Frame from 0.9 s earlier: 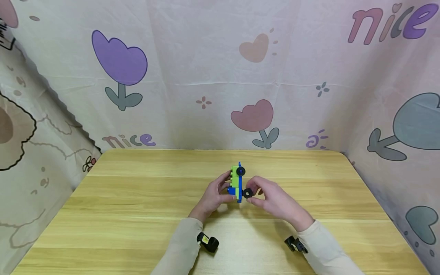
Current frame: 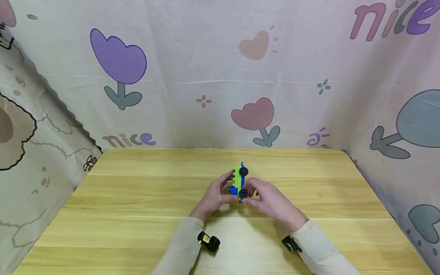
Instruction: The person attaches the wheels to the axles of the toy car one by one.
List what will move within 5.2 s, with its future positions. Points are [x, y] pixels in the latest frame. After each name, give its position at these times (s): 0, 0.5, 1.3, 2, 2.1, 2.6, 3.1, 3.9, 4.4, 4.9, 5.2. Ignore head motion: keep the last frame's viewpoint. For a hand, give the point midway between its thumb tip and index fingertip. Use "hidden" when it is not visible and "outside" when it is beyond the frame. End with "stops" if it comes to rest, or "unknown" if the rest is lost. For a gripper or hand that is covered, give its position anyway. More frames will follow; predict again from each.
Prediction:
green and blue toy car: [239, 182] [239, 182] [238, 181] [239, 182] [239, 181] [240, 181] [241, 181] [244, 187] [244, 193] [243, 187] [242, 180]
black toy wheel: [243, 193] [243, 193] [242, 193] [242, 195] [242, 195] [242, 194] [240, 193] [241, 202] [240, 205] [233, 197] [230, 189]
left hand: [233, 184] [233, 182] [234, 181] [234, 182] [234, 181] [232, 181] [232, 181] [237, 187] [238, 190] [233, 184] [226, 177]
right hand: [238, 198] [238, 197] [238, 194] [240, 196] [240, 196] [240, 196] [244, 190] [249, 169] [247, 179] stops

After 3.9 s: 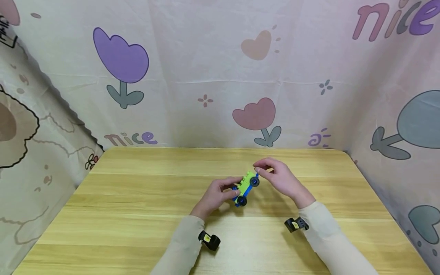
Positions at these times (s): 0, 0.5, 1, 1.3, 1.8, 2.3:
green and blue toy car: [245, 186] [246, 192] [245, 186] [243, 180] [240, 173] [238, 166]
black toy wheel: [242, 201] [241, 204] [234, 196] [231, 188] [229, 181] [229, 173]
left hand: [238, 186] [239, 189] [235, 184] [228, 176] [222, 173] [220, 168]
right hand: [250, 169] [249, 178] [252, 180] [252, 178] [251, 173] [248, 165]

